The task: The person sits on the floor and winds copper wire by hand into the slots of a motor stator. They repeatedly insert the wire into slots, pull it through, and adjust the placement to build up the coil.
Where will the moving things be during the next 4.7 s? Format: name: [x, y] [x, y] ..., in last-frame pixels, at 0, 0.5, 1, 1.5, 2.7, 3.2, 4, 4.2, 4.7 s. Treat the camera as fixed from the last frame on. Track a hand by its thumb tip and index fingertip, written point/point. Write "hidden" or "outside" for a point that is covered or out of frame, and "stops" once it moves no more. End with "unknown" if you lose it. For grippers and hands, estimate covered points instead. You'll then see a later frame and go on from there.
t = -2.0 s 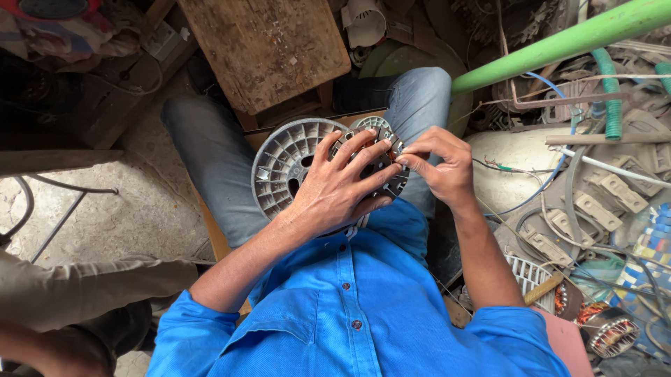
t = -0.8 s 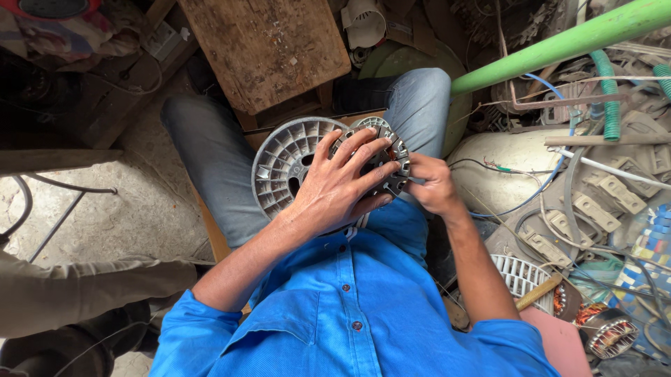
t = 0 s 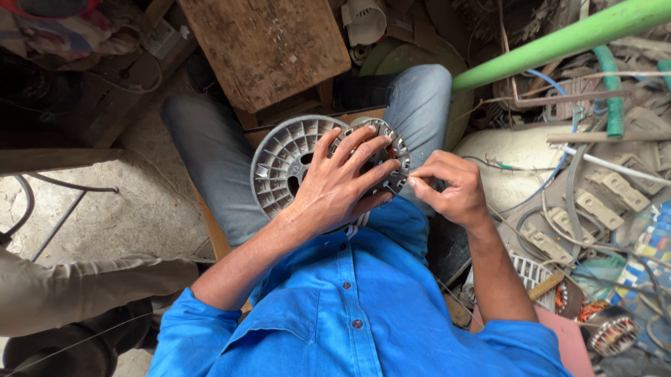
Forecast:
thin copper winding wire: [410, 178] [396, 169] [403, 155] [403, 145] [390, 117] [418, 132] [466, 163] [474, 160] [465, 210]
right hand: [413, 181]/[415, 178] [396, 172]/[401, 167] [400, 163]/[409, 147] [402, 152]/[405, 140] [383, 101]/[379, 92] [415, 145]/[418, 122] [519, 158]/[523, 130] [547, 140]/[534, 94] [518, 248]/[509, 211]

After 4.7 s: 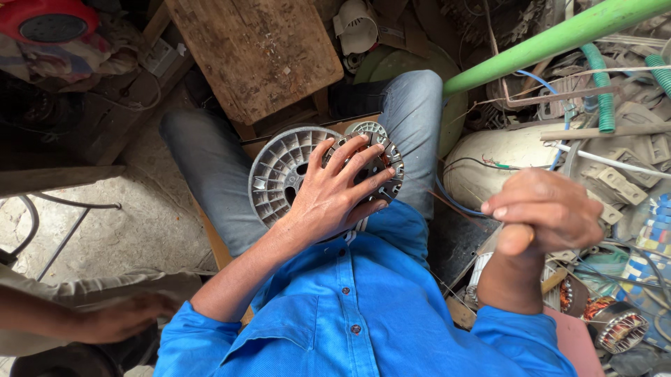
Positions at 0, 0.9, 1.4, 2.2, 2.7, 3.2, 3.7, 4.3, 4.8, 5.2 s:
thin copper winding wire: [461, 210] [448, 171] [471, 102] [450, 54] [465, 108] [447, 29] [441, 40] [448, 99] [446, 106] [466, 154]
right hand: [515, 246]/[504, 210] [363, 127]/[361, 98] [384, 139]/[381, 129] [411, 145]/[416, 112] [397, 153]/[385, 144] [399, 118]/[395, 110] [345, 113]/[346, 106] [358, 140]/[350, 124] [455, 141]/[448, 125] [510, 118]/[507, 109]

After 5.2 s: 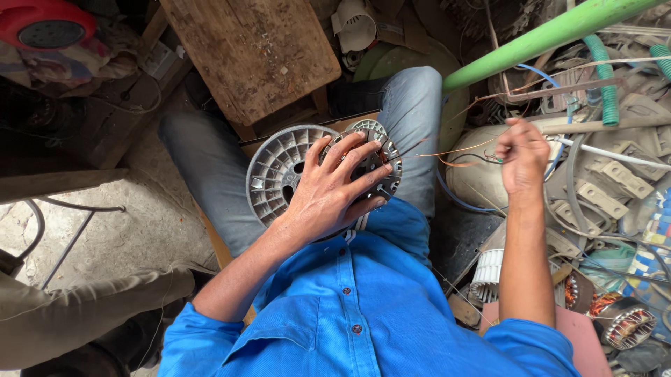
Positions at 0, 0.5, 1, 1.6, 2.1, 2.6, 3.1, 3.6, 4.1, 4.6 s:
thin copper winding wire: [467, 150] [460, 159] [425, 140] [403, 158] [405, 174] [417, 160] [405, 184] [406, 179] [387, 158] [404, 156]
left hand: [381, 204]/[391, 168] [379, 202]/[388, 166] [378, 203]/[390, 167] [380, 203]/[389, 166] [379, 203]/[388, 166] [380, 203]/[389, 166] [381, 203]/[390, 167] [382, 203]/[389, 165] [382, 201]/[381, 153] [383, 203]/[390, 165]
right hand: [511, 113]/[508, 104] [407, 264]/[398, 251] [414, 161]/[414, 152] [395, 150]/[392, 141] [384, 164]/[388, 162] [408, 182]/[409, 178] [408, 183]/[408, 180] [406, 178]/[409, 175] [386, 159]/[393, 153] [405, 155]/[408, 154]

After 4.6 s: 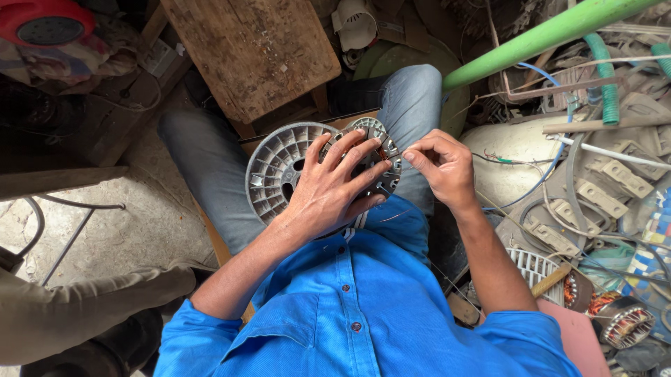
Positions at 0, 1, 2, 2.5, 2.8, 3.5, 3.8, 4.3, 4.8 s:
round slotted motor stator: [361, 168] [361, 168] [351, 159] [350, 154] stops
thin copper winding wire: [404, 155] [404, 179] [387, 190] [388, 186] stops
left hand: [382, 201]/[389, 163] [383, 202]/[389, 164] [375, 200]/[379, 163] [377, 203]/[377, 171] [364, 189]/[364, 179] [364, 184]/[369, 175] [365, 195]/[380, 179] [373, 184]/[389, 164] [345, 183]/[361, 168]
right hand: [405, 154]/[408, 152] [408, 183]/[407, 178] [391, 201]/[386, 187] [393, 193]/[391, 182] stops

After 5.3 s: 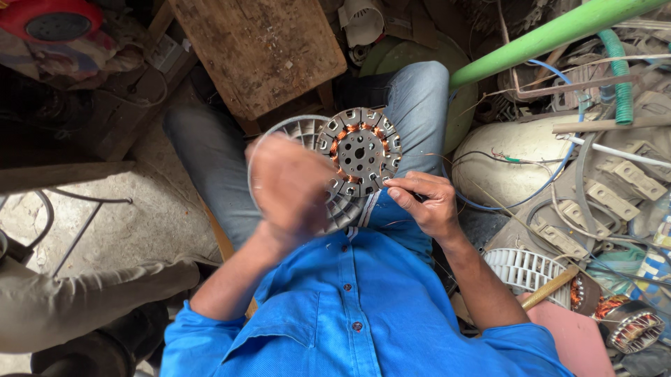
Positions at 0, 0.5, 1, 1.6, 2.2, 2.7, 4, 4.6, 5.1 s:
thin copper winding wire: [387, 185] [388, 186] [401, 172] [403, 156] [402, 157] [386, 174] [403, 175] [404, 143] [408, 156]
left hand: [342, 180]/[344, 168] [377, 192]/[383, 169] [379, 184]/[383, 164] [379, 184]/[376, 169] [382, 186]/[380, 168] [381, 183]/[388, 152] [383, 187]/[386, 166] [381, 183]/[376, 165] [380, 184]/[375, 159]
right hand: [392, 192]/[389, 182] [392, 191]/[391, 182] [400, 175]/[400, 171] [376, 148]/[369, 142] [407, 157]/[405, 156] [388, 178]/[387, 175] [403, 176]/[401, 181] [396, 145]/[391, 143] [412, 159]/[412, 158]

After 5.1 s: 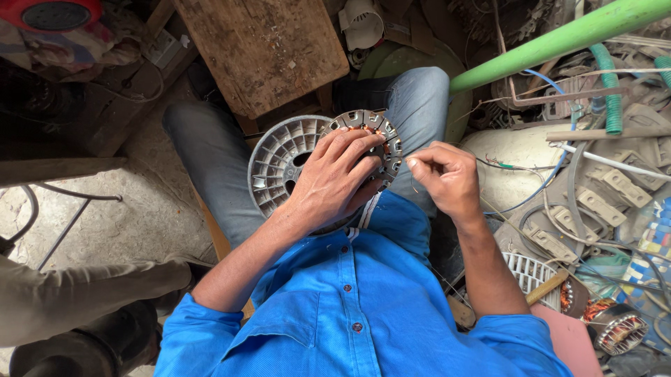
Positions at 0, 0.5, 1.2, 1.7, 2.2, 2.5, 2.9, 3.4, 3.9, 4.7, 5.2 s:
thin copper winding wire: [408, 159] [388, 172] [395, 179] [404, 148] [412, 158] [389, 158] [386, 184] [401, 177] [399, 181] [404, 150] [390, 163]
left hand: [381, 186]/[377, 161] [379, 186]/[388, 154] [378, 187]/[387, 168] [381, 189]/[380, 174] [380, 188]/[380, 173] [379, 186]/[379, 160] [371, 185]/[387, 163] [370, 186]/[383, 169] [369, 187]/[381, 169] [374, 181]/[386, 153] [374, 182]/[387, 151]
right hand: [411, 162]/[411, 161] [387, 174]/[388, 170] [396, 181]/[395, 185] [391, 147]/[383, 143] [419, 163]/[412, 162] [396, 163]/[389, 160] [389, 190]/[386, 178] [400, 184]/[400, 183] [389, 174]/[388, 178] [404, 153]/[402, 152] [393, 170]/[390, 167]

